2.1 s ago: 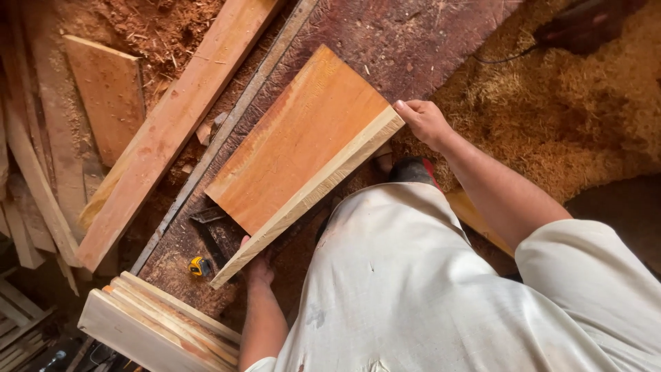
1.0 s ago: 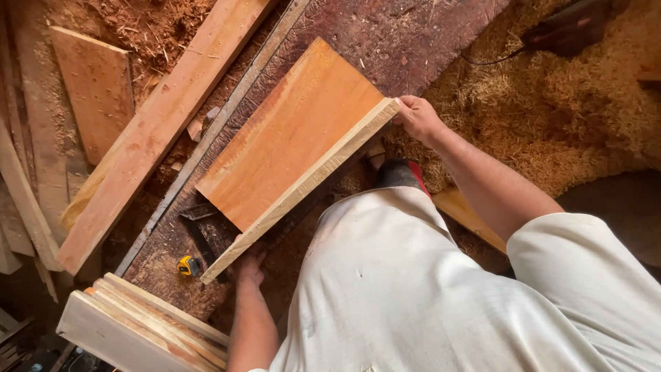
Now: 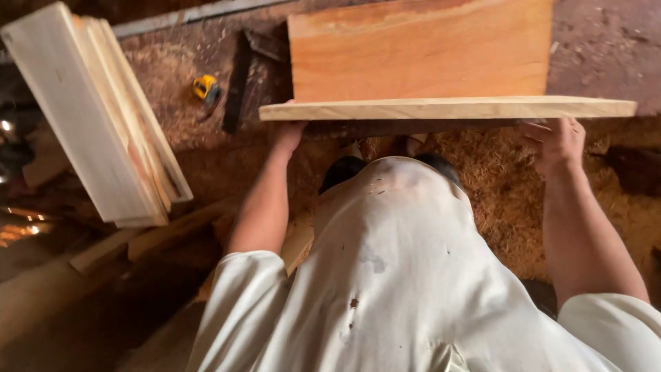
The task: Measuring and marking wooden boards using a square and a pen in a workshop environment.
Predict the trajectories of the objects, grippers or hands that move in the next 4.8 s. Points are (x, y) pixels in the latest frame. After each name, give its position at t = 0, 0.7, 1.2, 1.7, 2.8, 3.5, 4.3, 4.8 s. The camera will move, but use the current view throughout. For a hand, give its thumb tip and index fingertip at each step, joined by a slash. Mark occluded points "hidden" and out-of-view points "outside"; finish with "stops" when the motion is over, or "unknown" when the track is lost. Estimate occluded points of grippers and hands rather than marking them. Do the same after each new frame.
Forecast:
pale wooden board: (444, 109) (428, 113) (415, 105) (415, 105) (415, 105) (415, 105) (415, 105) (500, 52)
blue ballpoint pen: hidden (272, 129) (272, 137) (275, 128) (337, 152) (513, 136) (512, 149) (351, 177)
left hand: (303, 113)/(292, 104) (278, 125)/(276, 117) (283, 127)/(287, 123) (284, 120)/(286, 116) (353, 149)/(356, 140) (532, 128)/(530, 117) (529, 145)/(531, 138) (366, 174)/(360, 168)
right hand: (552, 123)/(543, 120) (536, 119)/(523, 117) (444, 193)/(458, 188) (437, 203)/(447, 198) (449, 197)/(463, 194) (540, 228)/(542, 227) (549, 176)/(559, 168) outside/(654, 61)

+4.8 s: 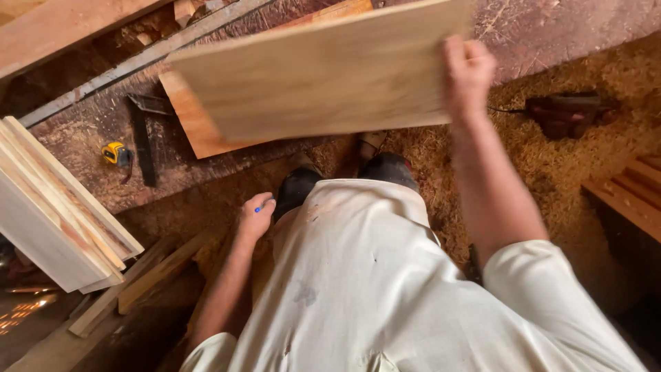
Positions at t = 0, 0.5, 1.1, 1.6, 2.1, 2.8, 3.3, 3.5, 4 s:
orange-brown wooden board: (201, 124) (201, 124) (286, 81) (353, 94) (317, 95) (306, 95) stops
pale wooden board: (330, 77) (577, 46) (509, 62) (460, 73) stops
black metal try square: (142, 132) (142, 132) (142, 132) (142, 132) (139, 120) (230, 58) (227, 38) stops
blue ballpoint pen: (261, 207) (243, 203) (197, 145) (152, 169) (143, 170) (196, 97) stops
left hand: (273, 201)/(271, 194) (251, 198)/(251, 193) (208, 142)/(186, 136) (156, 163)/(139, 156) (149, 162)/(145, 162) (200, 109)/(206, 93) (203, 101)/(200, 86) stops
right hand: (449, 43)/(449, 60) (576, 120)/(547, 139) (353, 144)/(358, 151) (332, 129)/(348, 153) (321, 108)/(341, 86) (250, 47)/(262, 31) (244, 12)/outside (239, 12)/outside (237, 12)/outside

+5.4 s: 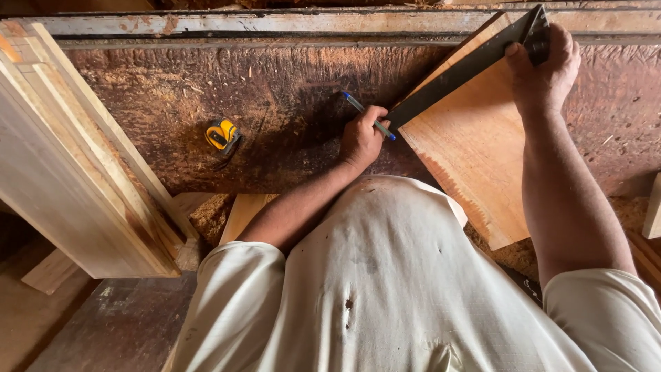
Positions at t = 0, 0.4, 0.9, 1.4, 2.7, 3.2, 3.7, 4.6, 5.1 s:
orange-brown wooden board: (480, 134) (480, 134) (480, 134) (480, 134) (480, 134) (480, 134) (480, 134) (583, 208) (561, 191)
black metal try square: (470, 66) (469, 67) (469, 67) (475, 62) (515, 46) (487, 72) (357, 176) (311, 147) (359, 173)
blue ballpoint pen: (368, 115) (368, 115) (369, 115) (367, 111) (500, 22) (322, 156) (309, 157) (286, 159) (335, 211)
left hand: (387, 122)/(386, 115) (385, 123)/(387, 115) (383, 122)/(387, 115) (384, 119)/(385, 113) (511, 27)/(517, 11) (336, 154)/(338, 144) (318, 186)/(347, 177) (306, 167)/(298, 154) (349, 202)/(344, 194)
right hand: (513, 50)/(536, 45) (514, 51)/(537, 44) (514, 49)/(537, 38) (487, 63)/(542, 27) (431, 95)/(511, 40) (440, 94)/(520, 40) (357, 173)/(368, 162) (604, 276)/(600, 279) (622, 176)/(628, 165)

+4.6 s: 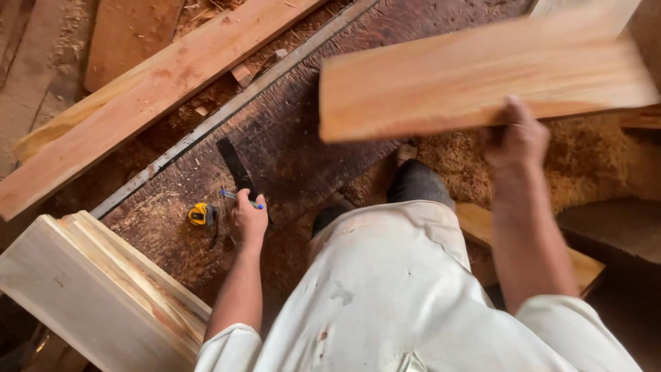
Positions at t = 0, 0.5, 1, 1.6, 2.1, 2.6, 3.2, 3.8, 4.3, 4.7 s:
orange-brown wooden board: (480, 83) (439, 82) (434, 66) (429, 73) (418, 88) (419, 83) (418, 69) stops
pale wooden board: (589, 12) (589, 12) (589, 12) outside outside outside (446, 112) (437, 111) stops
black metal try square: (238, 170) (266, 160) stops
blue ballpoint pen: (242, 199) (290, 210) (327, 184) (331, 133) (332, 136) (308, 133) (301, 120) (292, 116) (297, 116) (299, 115)
left hand: (260, 198)/(249, 192) (297, 198)/(289, 194) (339, 175)/(327, 175) (342, 126)/(330, 123) (345, 130)/(335, 126) (330, 135)/(310, 118) (325, 140)/(322, 142) (314, 140)/(314, 138) (321, 140)/(322, 133) (323, 141)/(324, 136)
right hand: (511, 97)/(523, 105) (399, 29)/(413, 26) outside outside outside outside (441, 123)/(451, 105) (432, 123)/(440, 106) (434, 121)/(442, 104) (437, 121)/(443, 103)

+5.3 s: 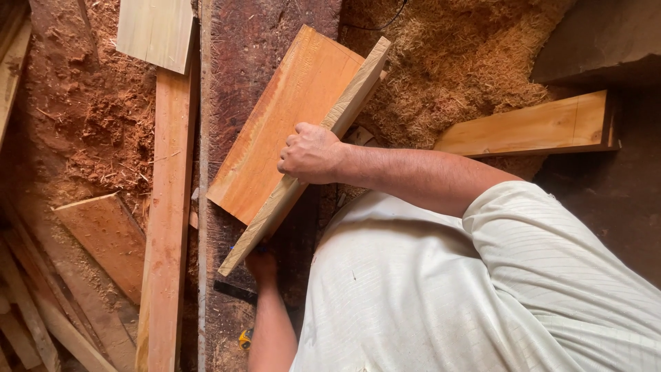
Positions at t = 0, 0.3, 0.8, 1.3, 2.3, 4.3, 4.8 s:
pale wooden board: (307, 155) (303, 161) (319, 161) (350, 115) (284, 212) hidden outside
black metal try square: (236, 291) (236, 291) (236, 291) (236, 291) (236, 291) (251, 302) (259, 228)
blue ballpoint pen: (232, 248) (233, 249) hidden hidden (276, 266) (290, 322) (294, 272)
left hand: (260, 237)/(268, 241) (264, 235)/(267, 237) (266, 250)/(254, 250) (308, 249)/(315, 264) (272, 257)/(274, 252) (288, 322)/(288, 325) (287, 261)/(281, 260)
right hand: (304, 179)/(294, 167) (301, 177)/(295, 166) (299, 160)/(297, 155) (300, 157)/(303, 156) (324, 162)/(317, 135) unknown

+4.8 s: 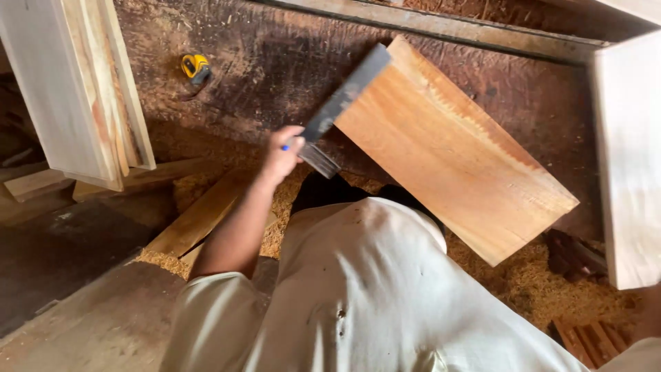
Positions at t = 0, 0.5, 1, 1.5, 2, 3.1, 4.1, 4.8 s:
orange-brown wooden board: (449, 150) (449, 150) (449, 150) (449, 150) (449, 150) (449, 150) (446, 153) (405, 142)
pale wooden board: (632, 160) (585, 129) stops
black metal try square: (341, 101) (370, 98) (362, 94) (362, 94) (372, 88) (371, 89) (284, 59) (147, 105)
blue ballpoint pen: (288, 146) (326, 134) (323, 135) (324, 136) (311, 83) (369, 38) (246, 98) (204, 163)
left hand: (301, 138)/(301, 126) (335, 133)/(325, 124) (321, 138)/(330, 124) (323, 138)/(330, 124) (332, 75)/(331, 89) (378, 39)/(384, 35) (254, 92)/(248, 88) (218, 166)/(214, 155)
right hand: (581, 167)/(612, 152) (325, 167)/(347, 117) (328, 151)/(336, 115) (329, 153)/(332, 114) (334, 161)/(343, 118) (336, 162)/(343, 118) (433, 154)/(473, 133) (413, 161)/(446, 175)

